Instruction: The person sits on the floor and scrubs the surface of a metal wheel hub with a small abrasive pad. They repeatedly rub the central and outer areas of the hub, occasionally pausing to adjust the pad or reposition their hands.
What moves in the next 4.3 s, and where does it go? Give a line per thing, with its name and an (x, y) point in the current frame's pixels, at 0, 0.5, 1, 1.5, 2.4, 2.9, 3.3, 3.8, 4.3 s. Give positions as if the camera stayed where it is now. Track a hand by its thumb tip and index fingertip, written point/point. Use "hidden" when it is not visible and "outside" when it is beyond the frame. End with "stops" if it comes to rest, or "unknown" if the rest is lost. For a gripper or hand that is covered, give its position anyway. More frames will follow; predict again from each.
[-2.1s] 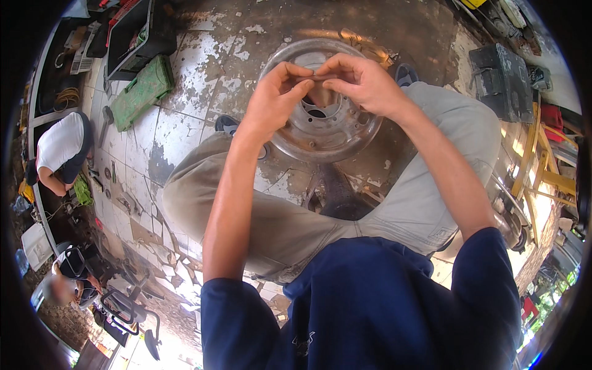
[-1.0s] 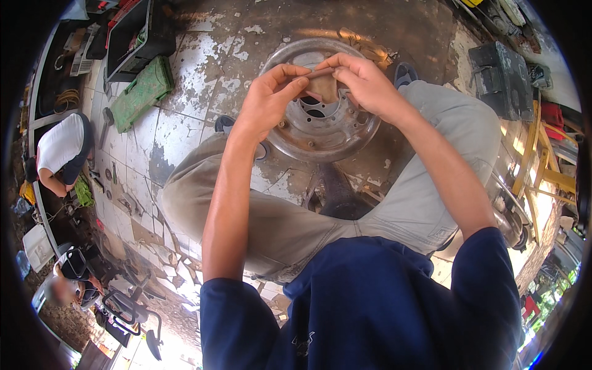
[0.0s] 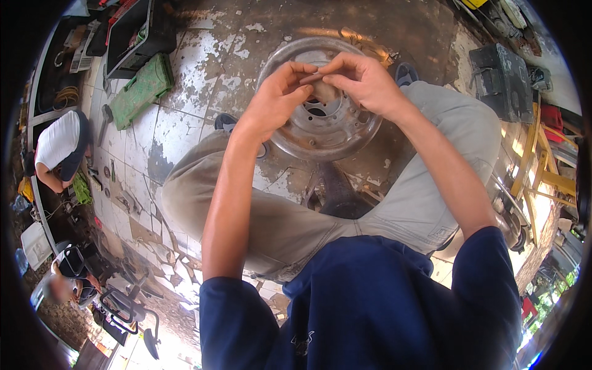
small brown piece of sandpaper: (321, 87) (321, 87) (319, 83) (318, 85) (314, 83) (319, 86) (314, 88) (295, 89) (291, 92)
left hand: (310, 84)/(317, 72) (305, 81)/(312, 72) (301, 82)/(309, 71) (309, 84)/(314, 77) (307, 88)/(309, 74) (310, 88)/(313, 82) (300, 87)/(298, 71) (195, 24)/(203, 17) (181, 25)/(188, 17)
right hand: (326, 77)/(321, 74) (329, 78)/(319, 74) (334, 76)/(324, 72) (329, 83)/(325, 76) (324, 87)/(321, 79) (323, 90)/(322, 81) (326, 92)/(324, 84) (302, 94)/(293, 87) (296, 100)/(288, 94)

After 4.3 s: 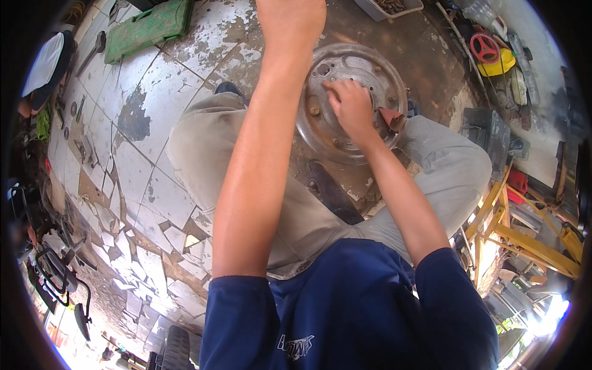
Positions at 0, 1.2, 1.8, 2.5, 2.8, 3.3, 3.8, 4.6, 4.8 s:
right hand: (328, 96)/(324, 87) (316, 87)/(313, 80) stops

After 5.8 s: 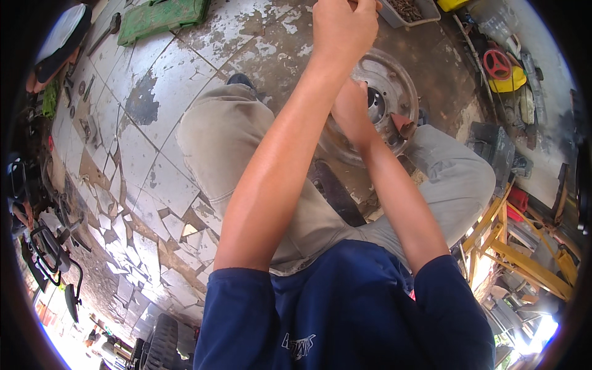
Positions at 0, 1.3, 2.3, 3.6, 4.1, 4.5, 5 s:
left hand: outside outside outside outside outside (377, 1)/outside (364, 22)/(364, 20)
right hand: (326, 86)/(324, 83) (328, 81)/(328, 76) (327, 80)/(326, 73) (326, 85)/(323, 77) (327, 82)/(326, 76) (327, 83)/(326, 79) (349, 95)/(354, 85)

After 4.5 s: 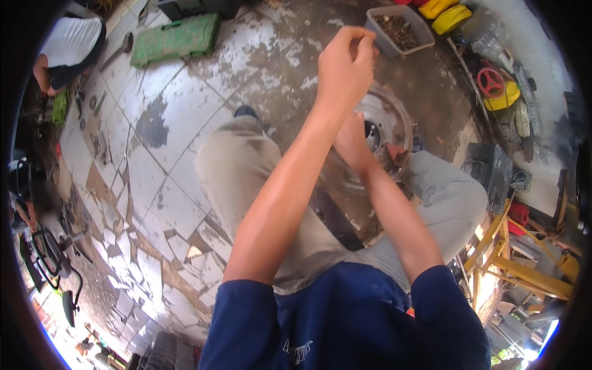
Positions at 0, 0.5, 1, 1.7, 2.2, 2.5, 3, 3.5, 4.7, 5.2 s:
small brown piece of sandpaper: hidden (354, 122) (388, 87) (352, 114) (367, 108) (378, 104) (384, 112) (357, 144) hidden hidden
left hand: (368, 39)/(371, 37) (358, 59)/(358, 57) (366, 95)/(365, 91) (324, 117)/(318, 110) (358, 123)/(355, 116) (366, 108)/(365, 102) (382, 104)/(378, 111) (353, 44)/(354, 44) (348, 36)/(350, 31) (351, 37)/(356, 34)
right hand: (326, 116)/(326, 112) (347, 127)/(351, 117) (385, 90)/(386, 83) (397, 122)/(401, 102) (380, 139)/(378, 123) (391, 123)/(395, 108) (388, 123)/(389, 103) (367, 145)/(363, 139) (332, 164)/(334, 160) (333, 162)/(335, 157)

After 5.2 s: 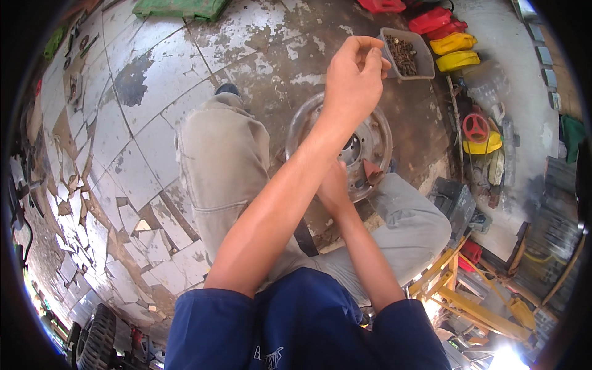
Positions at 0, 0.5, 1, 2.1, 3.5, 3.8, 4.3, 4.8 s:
left hand: (375, 49)/(379, 48) (379, 47)/(383, 45) (381, 48)/(385, 47) (382, 52)/(388, 54) (385, 60)/(391, 61) (386, 64)/(390, 66) (387, 62)/(392, 64) (390, 61)/(396, 63)

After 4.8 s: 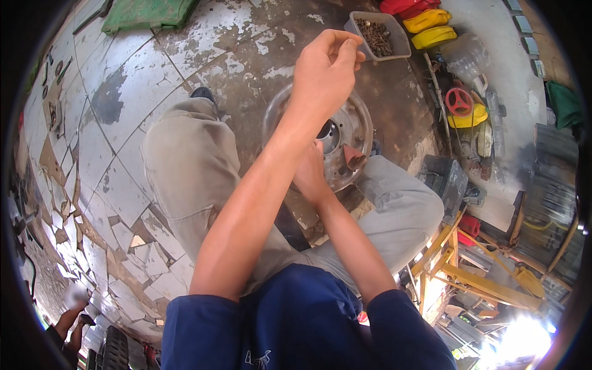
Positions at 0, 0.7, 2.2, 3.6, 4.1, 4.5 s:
left hand: (353, 41)/(361, 42) (352, 43)/(357, 45) (355, 44)/(360, 44) (359, 48)/(362, 50) (362, 55)/(364, 56) (365, 59)/(367, 61)
right hand: (283, 148)/(285, 145) (305, 153)/(307, 150) (296, 167)/(296, 163) (284, 152)/(286, 146) stops

